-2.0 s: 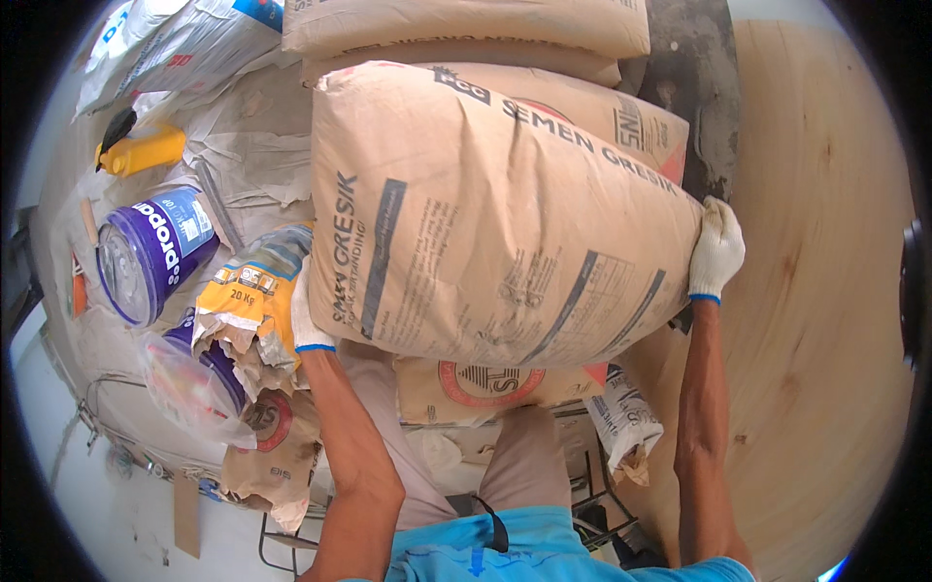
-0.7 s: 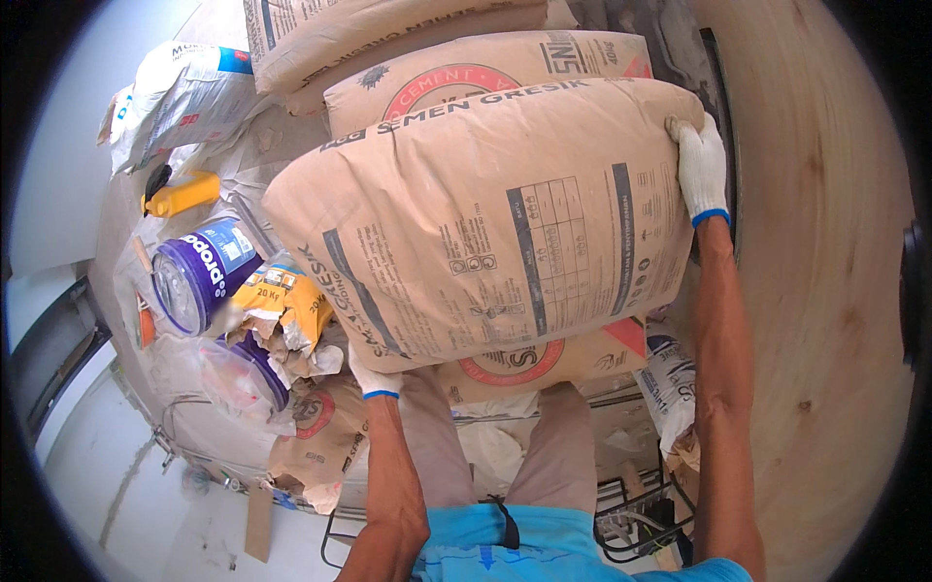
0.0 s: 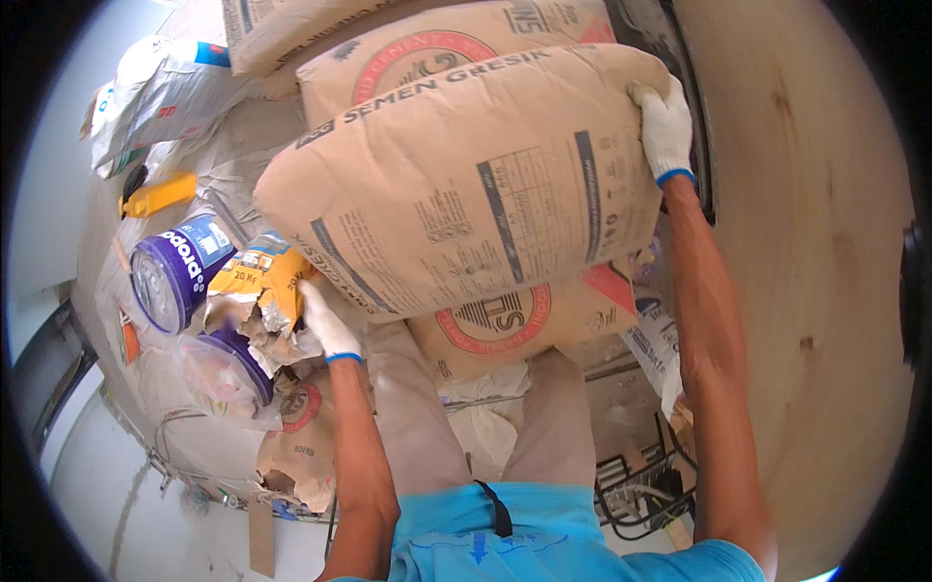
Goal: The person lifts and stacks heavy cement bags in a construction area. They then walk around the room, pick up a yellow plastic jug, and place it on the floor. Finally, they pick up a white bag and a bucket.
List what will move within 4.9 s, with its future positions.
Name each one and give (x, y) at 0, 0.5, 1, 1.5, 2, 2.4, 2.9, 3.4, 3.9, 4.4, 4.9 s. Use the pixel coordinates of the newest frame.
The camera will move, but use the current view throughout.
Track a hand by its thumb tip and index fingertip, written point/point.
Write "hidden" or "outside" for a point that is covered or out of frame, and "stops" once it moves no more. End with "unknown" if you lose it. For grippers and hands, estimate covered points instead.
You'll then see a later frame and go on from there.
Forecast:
brown cement bag with printed tables: (466, 186) (477, 200) (481, 188) (462, 185) (449, 190) (429, 173) (387, 173) (326, 194) (324, 206) (311, 210) (300, 223)
brown cement bag with red round logo: (444, 51) (444, 51) (444, 51) (444, 51) (444, 51) (444, 51) (444, 51) (361, 97) (359, 102) (354, 108) (393, 107)
left hand: (301, 284)/(307, 270) (258, 202)/(254, 196) (270, 170)/(260, 187) (274, 174)/(271, 188) (281, 180)/(270, 192) (284, 181)/(270, 191) (286, 176)/(271, 188) (294, 173)/(268, 182) (299, 170)/(271, 181) (301, 171)/(270, 181) (296, 164)/(280, 175)
right hand: (636, 86)/(647, 74) (635, 95)/(649, 86) (644, 102)/(655, 92) (651, 108)/(663, 87) (462, 46)/(459, 14) (450, 53)/(443, 13) (387, 55)/(378, 30) (320, 90)/(340, 66) (319, 86)/(339, 66) (320, 89)/(327, 76) (360, 111)/(366, 107)

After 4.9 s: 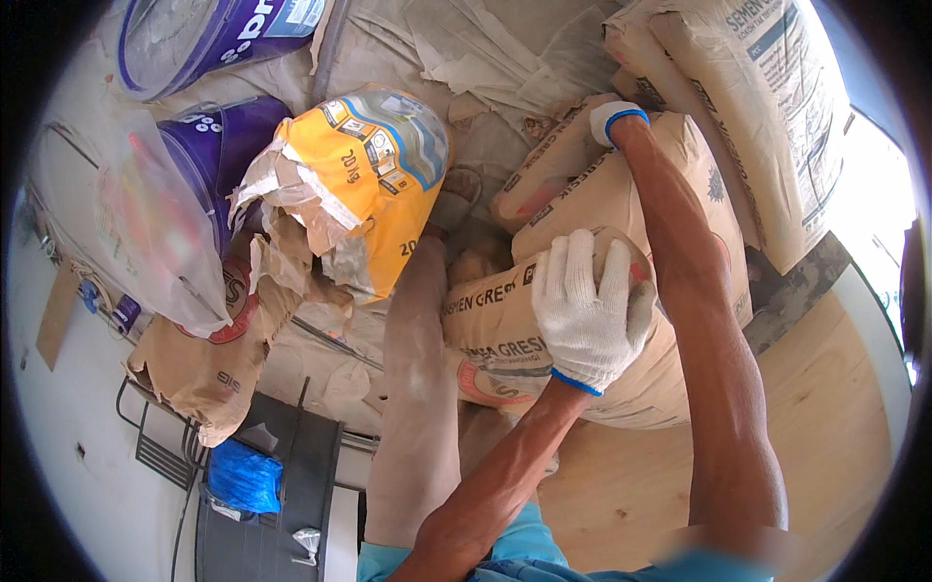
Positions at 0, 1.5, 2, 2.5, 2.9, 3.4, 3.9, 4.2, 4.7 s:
brown cement bag with printed tables: (590, 335) (639, 343) (636, 349) (628, 347) (607, 327) (607, 322) (630, 351) (632, 353) (615, 367)
brown cement bag with red round logo: (641, 204) (655, 224) stops
left hand: (647, 282)/(621, 245) (634, 286)/(618, 247) (636, 286)/(620, 248) (643, 283)/(623, 252) (651, 289)/(627, 248) (648, 296)/(626, 254) (637, 280)/(625, 251) (637, 277)/(624, 249) (626, 228)/(582, 191)
right hand: (600, 125)/(599, 120) (711, 74)/(729, 32) (714, 74)/(750, 35) (636, 60)/(627, 38) (623, 34)/(618, 13) (617, 33)/(614, 24) (687, 181)/(688, 142) (709, 354)/(726, 341) (707, 347)/(717, 343)

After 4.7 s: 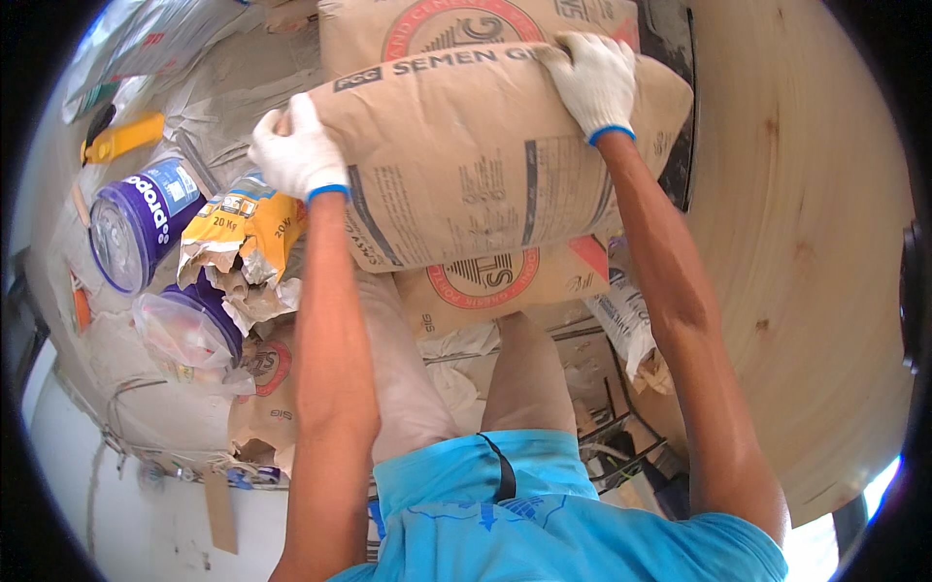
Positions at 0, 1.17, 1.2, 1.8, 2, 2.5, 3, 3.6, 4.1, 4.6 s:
brown cement bag with printed tables: (478, 157) (477, 164) (476, 163) (478, 149) (473, 189) (473, 230) (475, 219) (486, 215) (484, 228) (466, 225)
left hand: (301, 96)/(282, 113) (308, 203)/(329, 193) (308, 203)/(329, 195) (316, 227)/(334, 213) (323, 267)/(343, 253) (328, 289)/(346, 281) (314, 257)/(329, 246) (324, 249)/(309, 246) (309, 234)/(299, 234) (313, 238)/(331, 234)
right hand: (549, 50)/(565, 38) (654, 176)/(632, 169) (653, 175)/(632, 168) (642, 172)/(619, 164) (640, 216)/(619, 210) (638, 243)/(633, 230) (636, 236)/(629, 225) (632, 228)/(631, 220) (628, 220)/(636, 212) (634, 223)/(637, 213)

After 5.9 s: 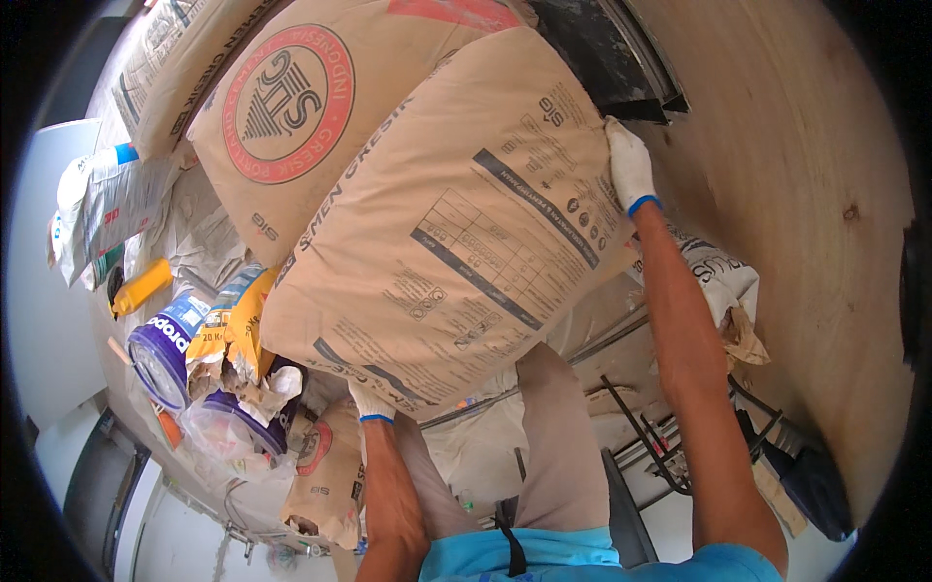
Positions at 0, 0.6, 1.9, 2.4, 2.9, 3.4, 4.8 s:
brown cement bag with printed tables: (451, 233) (458, 221) (460, 254) (441, 263) (438, 260) (433, 266) (425, 261)
brown cement bag with red round logo: (313, 99) (313, 99) (313, 99) (313, 99) (314, 96) (344, 96) (361, 100)
left hand: (346, 364)/(365, 349) (331, 347)/(350, 331) (332, 333)/(347, 320) (266, 213)/(260, 228) (278, 210)/(272, 213) (246, 224)/(285, 209) (252, 222)/(275, 207)
right hand: (610, 121)/(604, 120) (623, 118)/(604, 128) (624, 162)/(637, 136) (507, 140)/(513, 94) (513, 151)/(516, 98) stops

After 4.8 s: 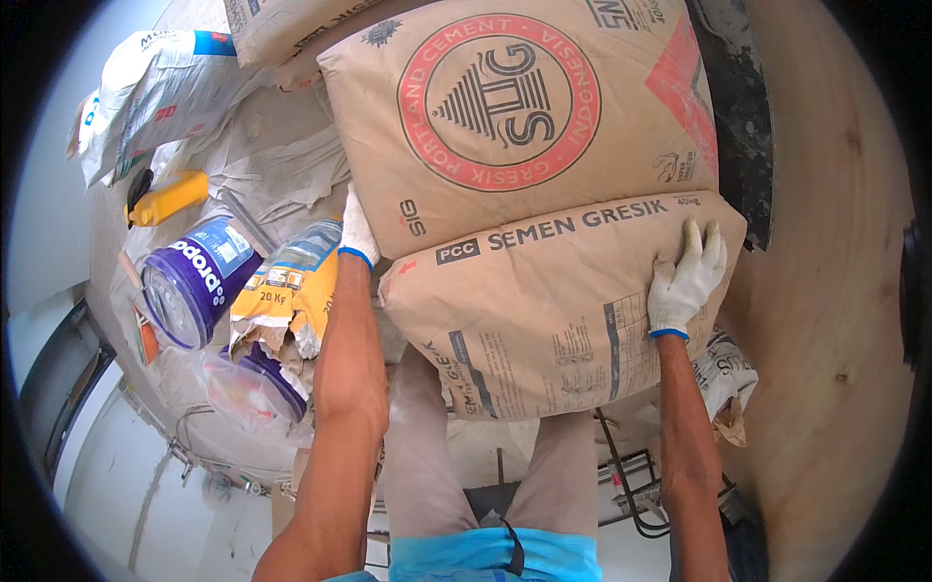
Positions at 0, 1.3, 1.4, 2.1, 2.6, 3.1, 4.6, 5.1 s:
brown cement bag with printed tables: (556, 306) (581, 301) (571, 305) (568, 315) (550, 327) stops
left hand: (354, 182)/(383, 174) (497, 72)/(457, 38) (487, 79)/(452, 48) (345, 488)/(334, 477) (315, 473)/(307, 460) (346, 499)/(350, 493) (479, 519)/(501, 511) (459, 527)/(480, 519)
right hand: (666, 256)/(693, 222) (652, 254)/(687, 223) (653, 253)/(687, 222) (678, 270)/(688, 240) (621, 437)/(622, 428) (609, 375)/(603, 363) (645, 377)/(636, 364) (623, 409)/(623, 395)

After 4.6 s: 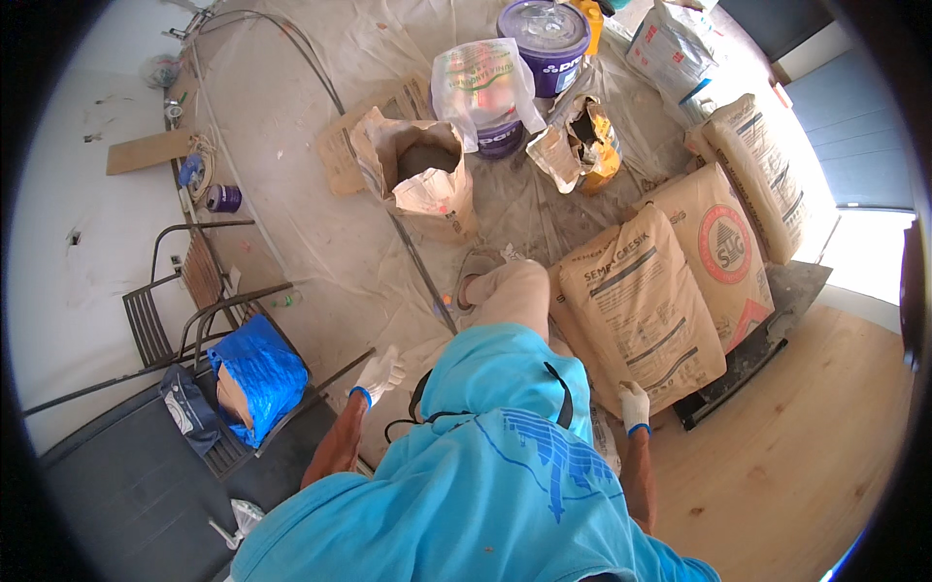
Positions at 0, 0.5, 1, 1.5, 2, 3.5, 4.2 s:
left hand: (394, 346)/(404, 368) (368, 330)/(379, 350) (331, 305)/(342, 319) (371, 351)/(386, 361) (380, 367)/(399, 374) (221, 256)/(229, 265) (211, 193)/(216, 203)
right hand: (624, 388)/(622, 381) (603, 388)/(602, 386) (585, 338)/(581, 331) (595, 289)/(590, 286) (593, 268)/(592, 269) (389, 239)/(400, 242) (346, 234)/(353, 238)

